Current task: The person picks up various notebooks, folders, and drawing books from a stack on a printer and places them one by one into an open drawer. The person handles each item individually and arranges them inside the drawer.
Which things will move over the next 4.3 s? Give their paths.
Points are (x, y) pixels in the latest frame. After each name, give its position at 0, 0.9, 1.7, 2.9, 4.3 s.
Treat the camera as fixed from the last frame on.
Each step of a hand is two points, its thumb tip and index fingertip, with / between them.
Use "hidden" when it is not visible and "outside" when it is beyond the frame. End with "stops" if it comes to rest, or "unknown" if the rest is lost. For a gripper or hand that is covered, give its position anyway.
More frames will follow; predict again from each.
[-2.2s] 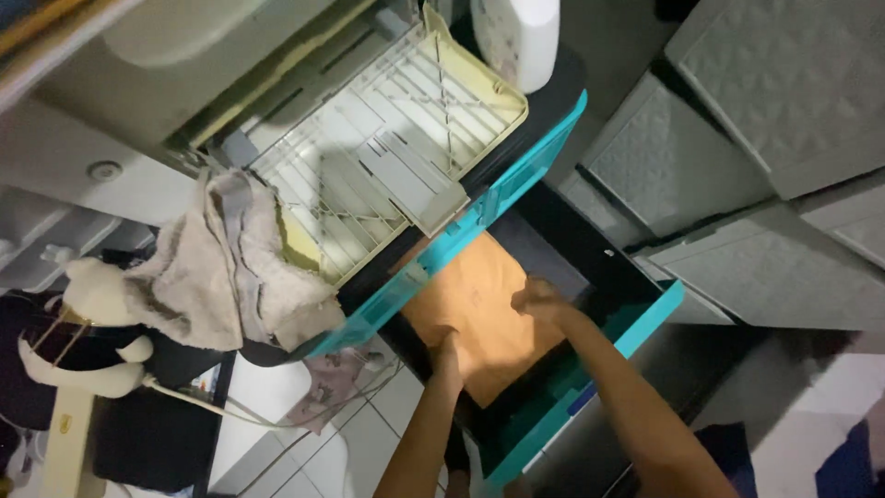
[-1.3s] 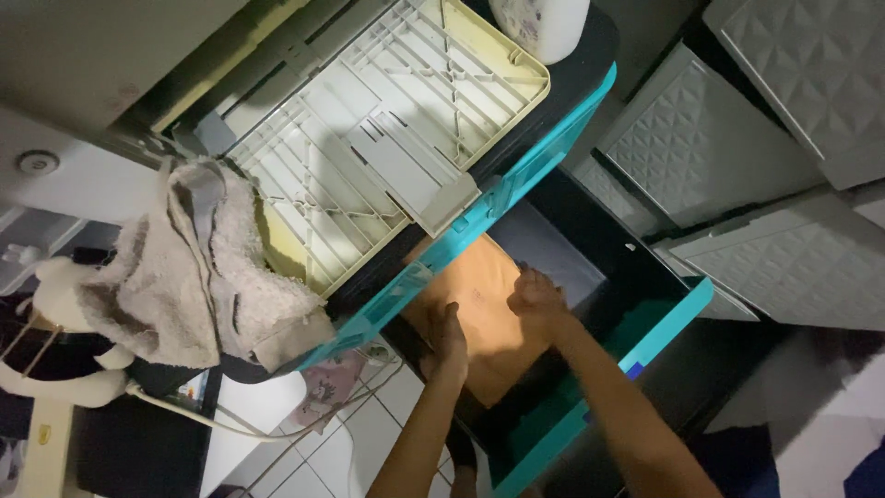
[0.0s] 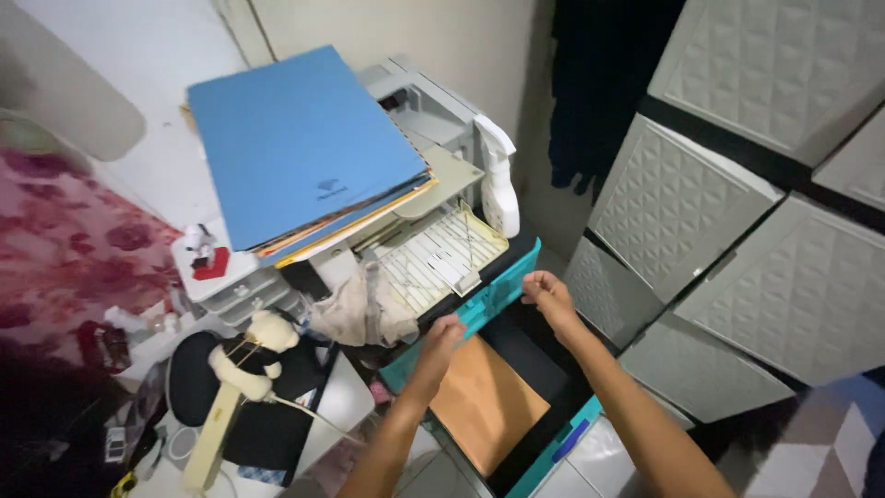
blue and green folders: (301, 141) (294, 144) (312, 189) (302, 147) (314, 31)
left hand: (460, 328)/(460, 320) (211, 247)/(206, 240) (223, 279)/(227, 274) (184, 203)/(196, 202) (183, 141)/(130, 86)
right hand: (522, 285)/(523, 281) (399, 163)/(407, 174) (381, 200)/(389, 197) (384, 146)/(398, 148) (355, 31)/(403, 22)

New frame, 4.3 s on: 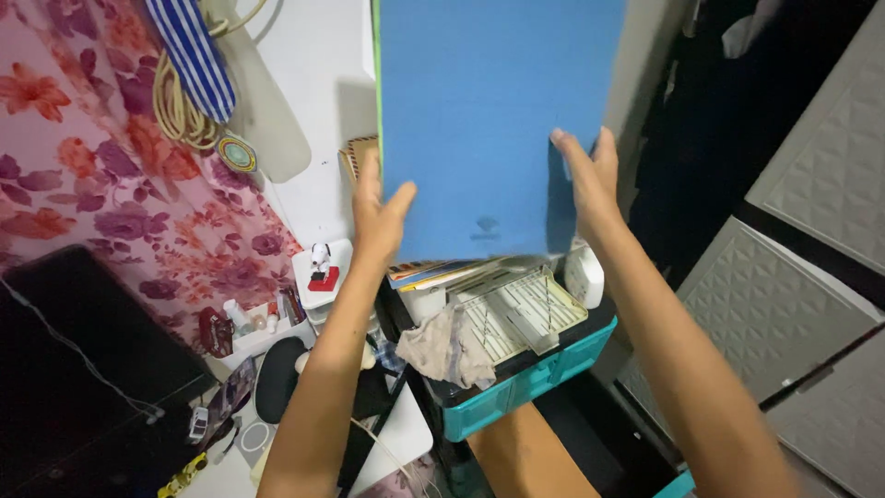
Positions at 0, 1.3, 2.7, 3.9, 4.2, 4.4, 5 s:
blue and green folders: (491, 118) (565, 141) (640, 462) (544, 461) (547, 469) (540, 457) (539, 446)
left hand: (419, 184)/(402, 145) (470, 172)/(458, 163) (588, 454)/(576, 460) outside (498, 489)/(496, 497) (504, 475)/(495, 481) (521, 428)/(507, 434)
right hand: (552, 130)/(578, 125) (627, 146)/(633, 150) (682, 457)/(702, 480) (568, 416)/(583, 419) (574, 419)/(587, 420) (563, 415)/(573, 414) (551, 415)/(562, 415)

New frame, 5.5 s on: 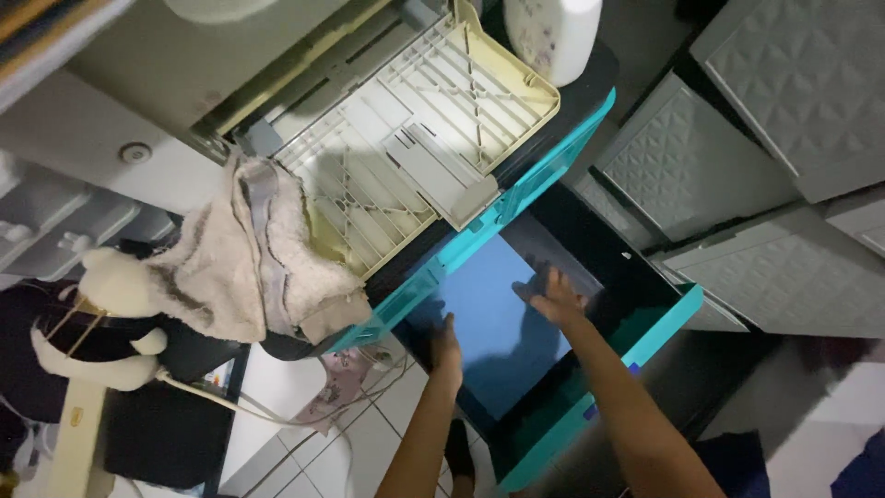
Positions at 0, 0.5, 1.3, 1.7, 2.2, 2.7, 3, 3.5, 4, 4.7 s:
blue and green folders: (495, 321) (494, 340) stops
airmail envelope with striped border: outside outside outside outside outside hidden hidden outside (702, 311) (575, 342)
left hand: (450, 309)/(440, 321) (488, 316)/(489, 309) unknown
right hand: (525, 293)/(549, 261) (564, 270)/(569, 263) outside/(814, 33) unknown

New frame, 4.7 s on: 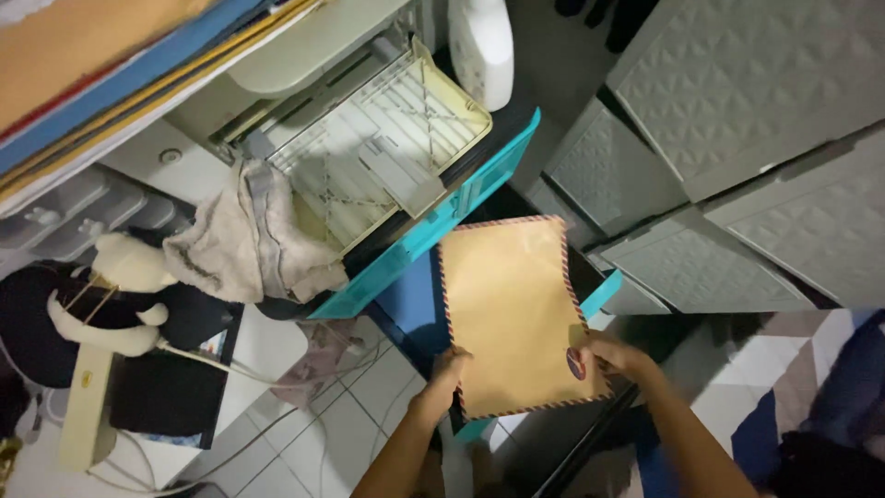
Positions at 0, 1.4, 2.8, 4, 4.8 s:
airmail envelope with striped border: (519, 315) (442, 306) (441, 349) stops
left hand: (473, 352)/(467, 357) (410, 304)/(392, 318) (271, 426)/(317, 398) unknown
right hand: (585, 360)/(584, 364) (489, 297)/(501, 291) (499, 151)/(492, 132) unknown

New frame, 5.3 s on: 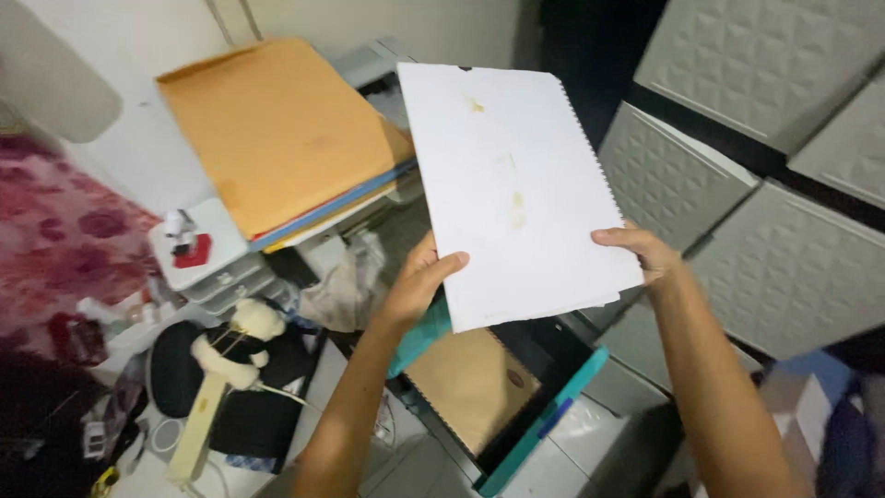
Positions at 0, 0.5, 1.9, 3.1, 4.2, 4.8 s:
white spiral notebook: (514, 194) (631, 295) (469, 365) (472, 377) stops
left hand: (467, 251)/(465, 231) (579, 315)/(576, 304) (450, 360)/(436, 372) (454, 338)/(452, 333) (238, 245)/(227, 233) (225, 246)/(224, 235)
right hand: (590, 238)/(576, 233) (679, 318)/(678, 313) (497, 361)/(499, 350) (509, 320)/(510, 309) (393, 146)/(406, 145) (396, 153)/(407, 149)

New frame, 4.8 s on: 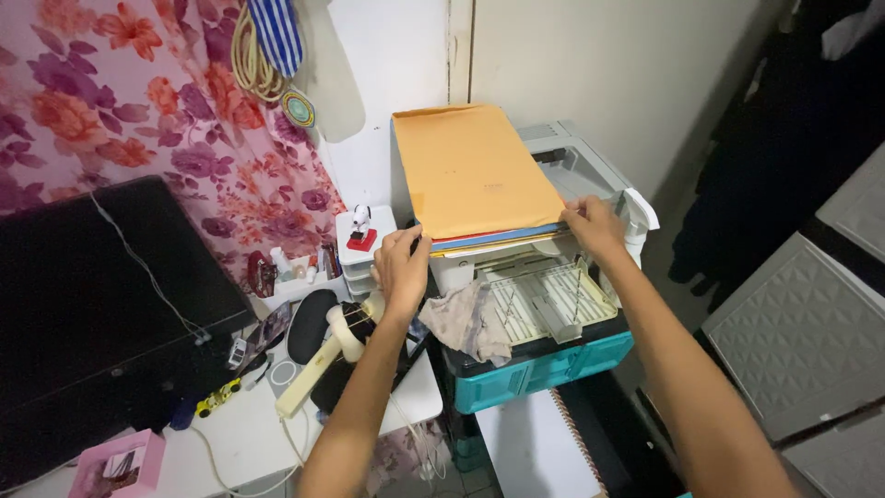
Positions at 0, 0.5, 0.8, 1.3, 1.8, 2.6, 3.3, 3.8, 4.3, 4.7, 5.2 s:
orange envelope: (473, 172) (479, 179) (480, 223) (491, 232) (526, 230) (714, 368) (648, 482) (551, 455) (532, 449) (533, 438) (540, 438)
left hand: (426, 235)/(423, 229) (449, 231)/(443, 242) (448, 287)/(443, 294) (458, 263)/(441, 245) (490, 289)/(477, 249) (670, 388)/(664, 350) (608, 473)/(599, 461) (535, 458)/(516, 460) (532, 423)/(513, 431) (540, 415)/(516, 414) (540, 414)/(522, 411)
right hand: (560, 211)/(569, 211) (573, 209)/(577, 217) (578, 215)/(580, 225) (550, 256)/(551, 260) (596, 281)/(607, 262) (756, 417)/(780, 406) (683, 481)/(690, 479) (591, 438)/(595, 435) (562, 441)/(571, 430) (563, 433)/(571, 421) (579, 422)/(598, 412)

